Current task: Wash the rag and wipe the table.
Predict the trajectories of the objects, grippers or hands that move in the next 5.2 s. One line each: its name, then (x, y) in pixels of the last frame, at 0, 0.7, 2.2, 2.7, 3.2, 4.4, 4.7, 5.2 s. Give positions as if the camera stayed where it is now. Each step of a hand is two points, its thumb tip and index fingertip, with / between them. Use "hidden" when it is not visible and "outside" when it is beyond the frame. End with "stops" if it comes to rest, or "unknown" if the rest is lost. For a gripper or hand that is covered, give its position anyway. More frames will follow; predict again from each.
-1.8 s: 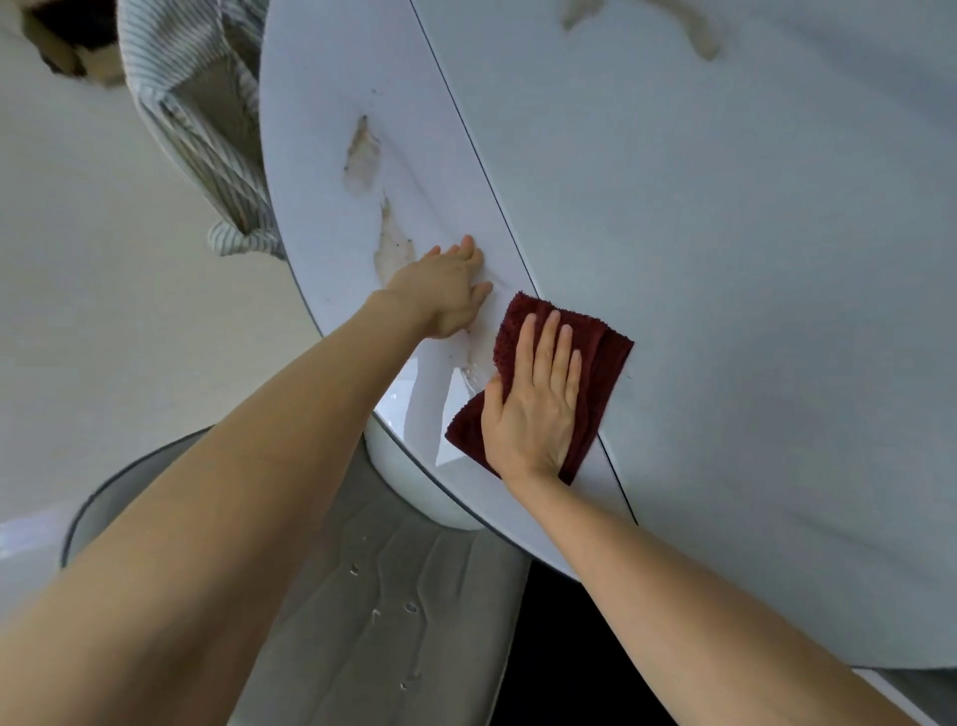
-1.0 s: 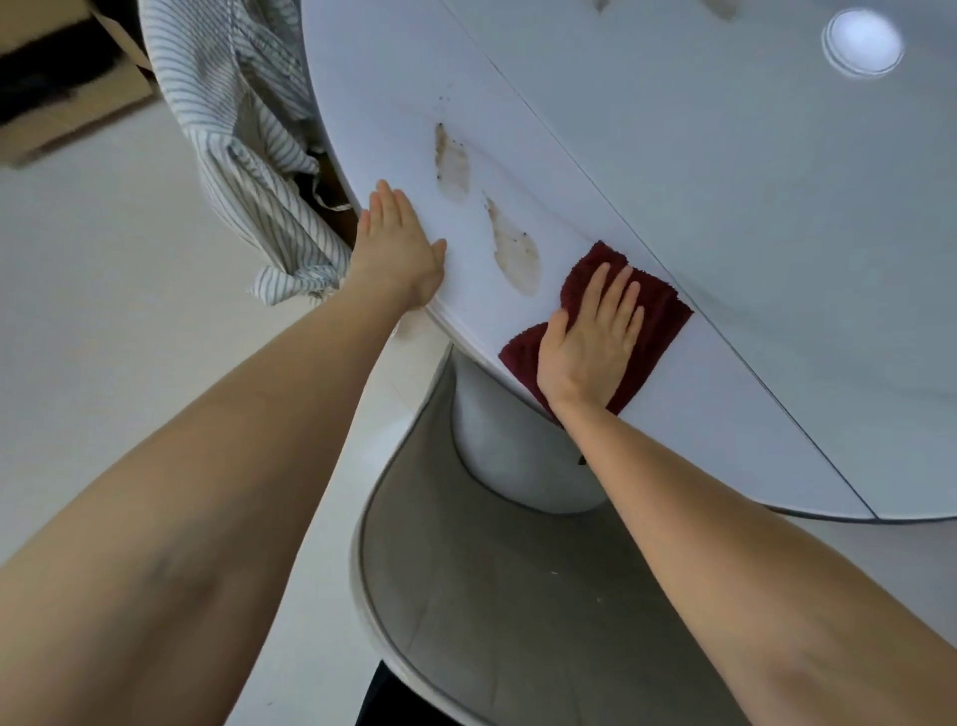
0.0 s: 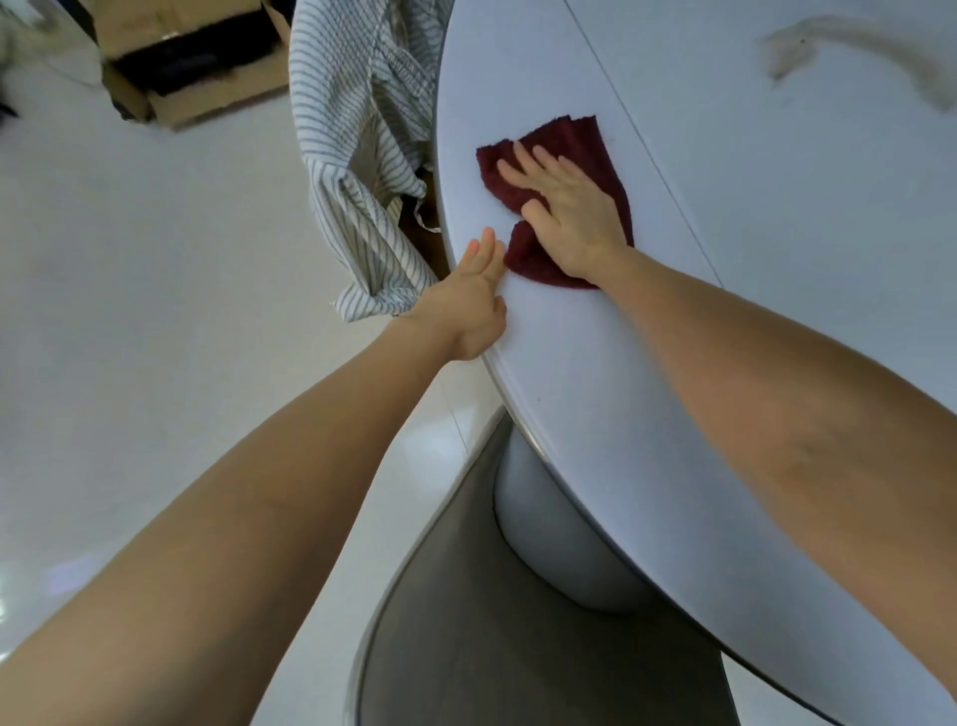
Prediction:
dark red rag: (558, 201) (627, 414) (573, 489) (779, 599) (729, 566) (595, 340) (601, 381) (595, 367)
left hand: (497, 293)/(496, 233) (513, 287)/(499, 241) (528, 370)/(510, 379) (773, 383)/(749, 398) (809, 367)/(769, 386) (540, 201)/(612, 206) (593, 277)/(655, 311) (610, 226)/(583, 199)
right hand: (530, 198)/(503, 163) (591, 393)/(620, 341) unknown

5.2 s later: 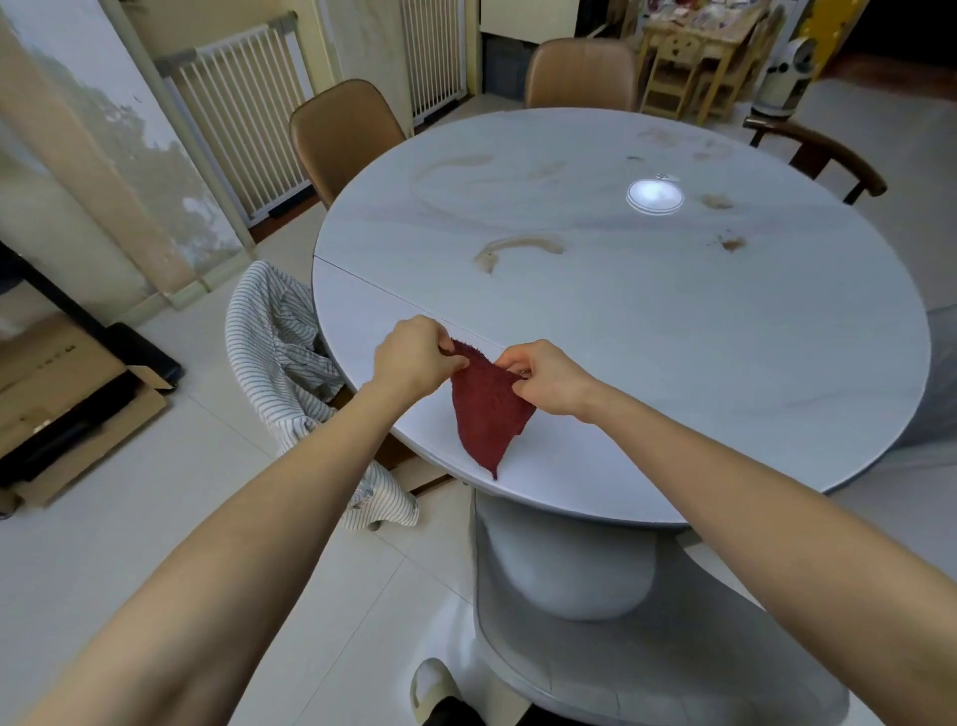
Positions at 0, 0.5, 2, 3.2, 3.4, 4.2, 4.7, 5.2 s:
dark red rag: (487, 404) (635, 446) (754, 380) (763, 468) (668, 465) (425, 384) (493, 357) (555, 280)
left hand: (461, 357)/(447, 354) (613, 380)/(616, 358) (656, 351)/(645, 327) (614, 394)/(606, 363) (586, 398)/(587, 367) (397, 354)/(400, 332) (432, 311)/(429, 289) (487, 242)/(478, 229)
right hand: (521, 387)/(492, 376) (681, 407)/(659, 390) (730, 364)/(760, 350) (739, 459)/(751, 429) (642, 454)/(662, 422) (398, 382)/(408, 358) (481, 340)/(517, 332) (553, 261)/(582, 260)

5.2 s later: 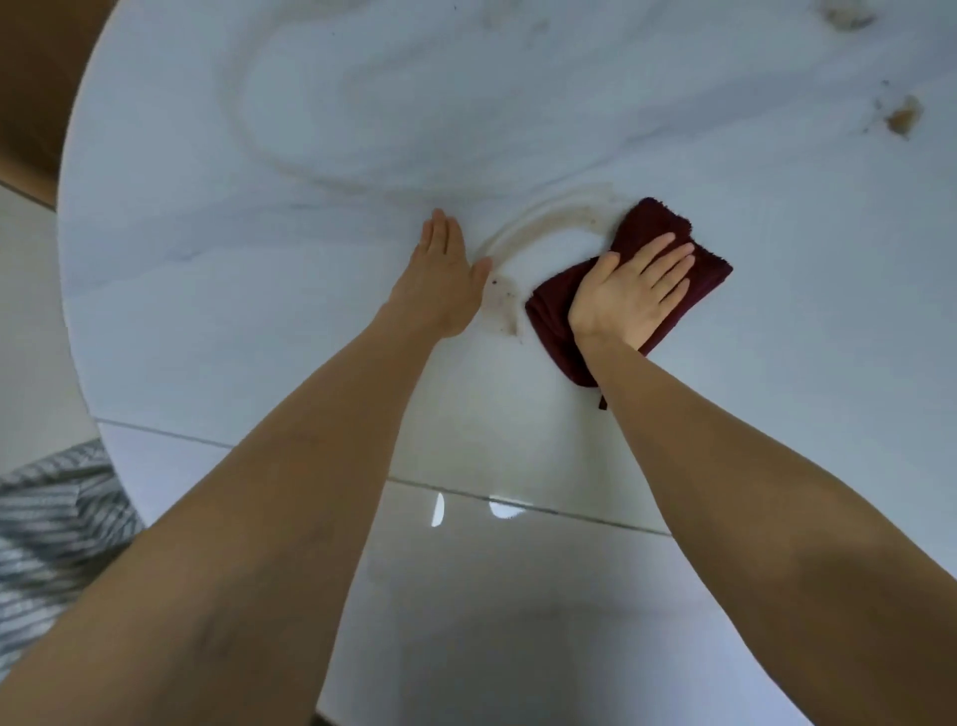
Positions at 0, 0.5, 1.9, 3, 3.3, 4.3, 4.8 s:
dark red rag: (628, 293) (568, 206) (494, 212) (370, 351) (320, 388) (270, 326) (253, 148)
left hand: (484, 261)/(443, 218) (476, 249)/(449, 206) (395, 299)/(361, 234) (219, 345)/(211, 290) (194, 354)/(200, 293) (146, 152)/(169, 130) (190, 17)/outside
right hand: (620, 257)/(676, 241) (554, 192)/(525, 160) (461, 190)/(494, 140) (333, 345)/(333, 290) (288, 371)/(314, 313) (261, 286)/(317, 270) (251, 105)/(304, 108)

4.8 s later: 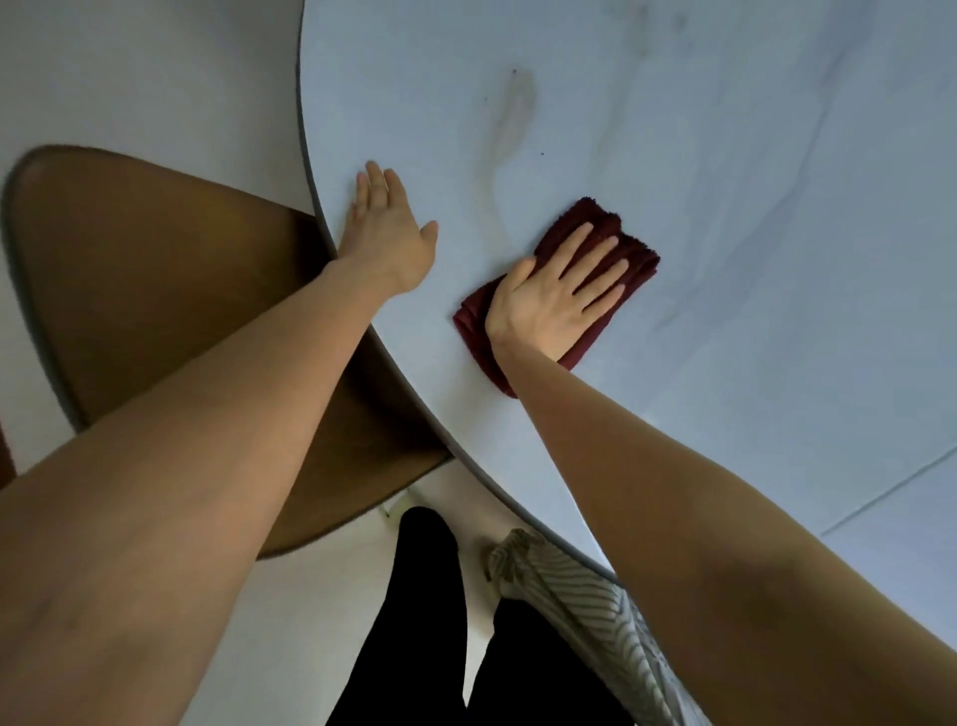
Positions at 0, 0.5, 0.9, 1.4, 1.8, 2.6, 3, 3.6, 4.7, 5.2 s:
dark red rag: (558, 295) (520, 132) (482, 33) (498, 211) (490, 139) (452, 200) (506, 390) (539, 331) (492, 273) (655, 236)
left hand: (431, 218)/(382, 167) (413, 110)/(379, 57) (400, 103)/(377, 46) (389, 110)/(364, 76) (383, 137)/(368, 98) (362, 194)/(336, 139) (413, 320)/(417, 288) (477, 251)/(478, 229) (523, 110)/(478, 144) (601, 239)/(610, 201)
right hand: (535, 259)/(590, 229) (501, 97)/(557, 72) (455, 16)/outside (466, 219)/(451, 172) (468, 110)/(493, 64) (441, 188)/(402, 195) (523, 334)/(517, 358) (578, 254)/(551, 284) (503, 259)/(490, 227) (710, 276)/(692, 254)

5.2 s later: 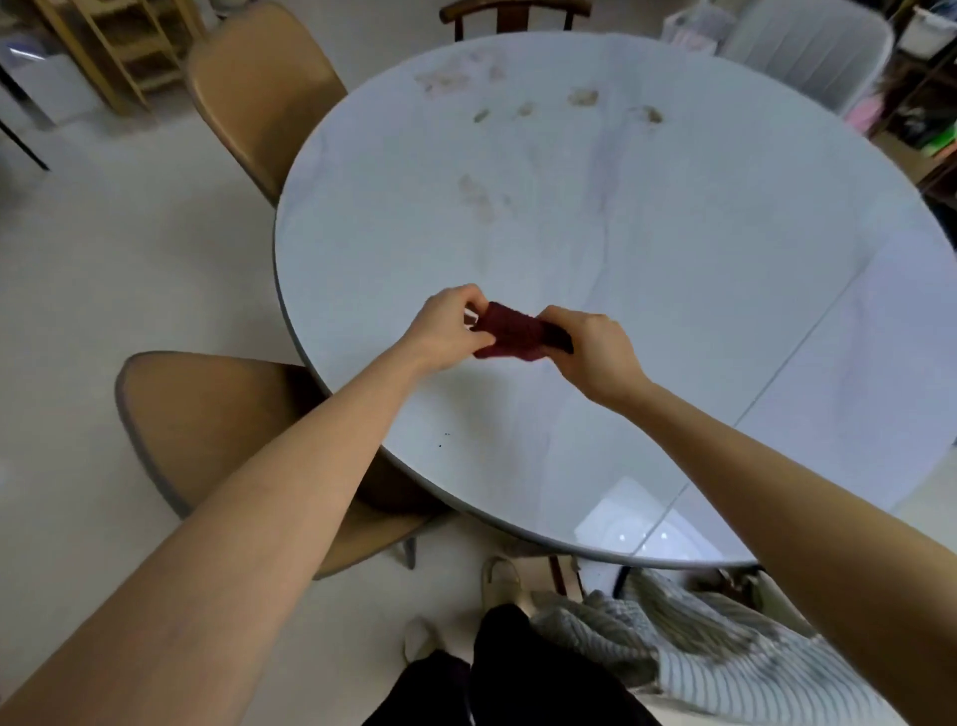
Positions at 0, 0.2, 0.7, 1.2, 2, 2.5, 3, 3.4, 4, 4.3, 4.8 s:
dark red rag: (517, 332) (544, 405) (547, 403) (668, 467) (539, 471) (451, 413) (438, 331) (373, 362) (508, 434) (620, 438) (659, 383)
left hand: (492, 340)/(490, 321) (489, 377)/(489, 343) (512, 395)/(504, 357) (600, 456)/(610, 416) (482, 405)/(485, 367) (399, 362)/(400, 329) (368, 325)/(374, 294) (340, 331)/(364, 305) (476, 370)/(512, 342) (530, 360)/(556, 326) (525, 364)/(560, 327)
right hand: (550, 344)/(538, 336) (548, 421)/(554, 402) (528, 422)/(530, 384) (637, 467)/(669, 435) (504, 474)/(539, 444) (425, 389)/(466, 390) (414, 337)/(438, 310) (347, 361)/(379, 338) (483, 416)/(526, 410) (601, 405)/(647, 415) (636, 360)/(676, 359)

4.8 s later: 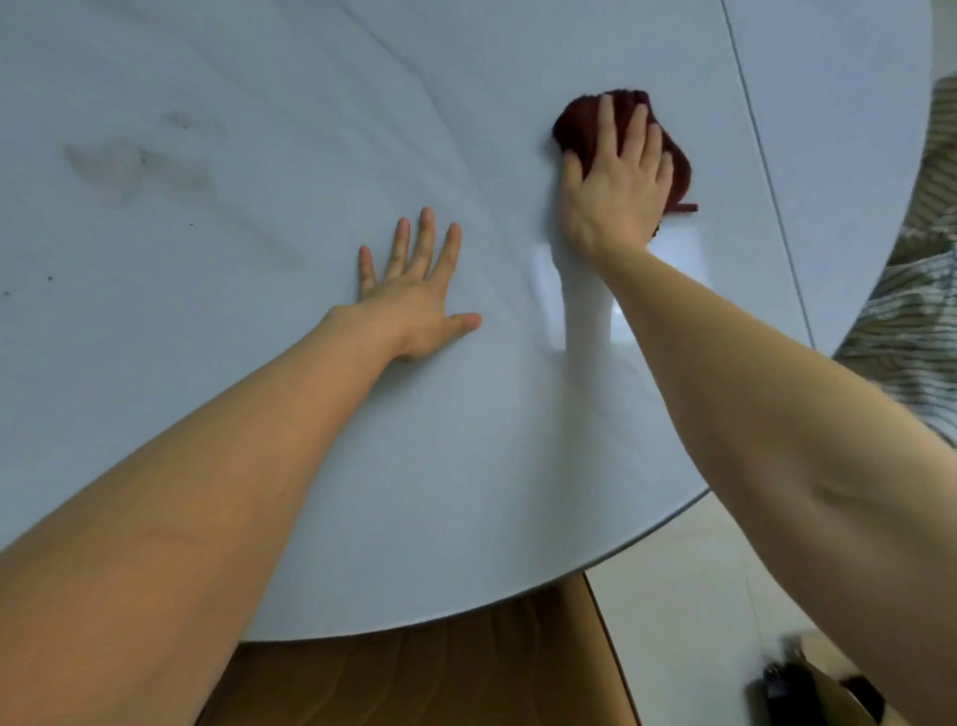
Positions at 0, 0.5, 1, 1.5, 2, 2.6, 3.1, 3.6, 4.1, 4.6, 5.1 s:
dark red rag: (622, 154) (653, 245) (508, 409) (223, 498) (207, 384) (250, 125) (160, 148) (306, 370) (324, 166) (274, 271) (154, 373)
left hand: (476, 312)/(453, 221) (473, 303)/(449, 214) (367, 396)/(375, 325) (91, 468)/(128, 393) (11, 311)/(2, 228) (51, 163)/(20, 99) (51, 135)/(18, 84) (158, 232)/(172, 156) (215, 188)/(229, 131) (177, 211)/(189, 147) outside
right hand: (573, 156)/(609, 102) (611, 263)/(625, 197) (475, 433)/(485, 364) (178, 525)/(221, 447) (152, 345)/(235, 343) (199, 88)/(264, 73) (133, 183)/(134, 120) (272, 334)/(338, 328) (287, 169)/(319, 108) (238, 291)/(262, 222) (133, 335)/(193, 331)

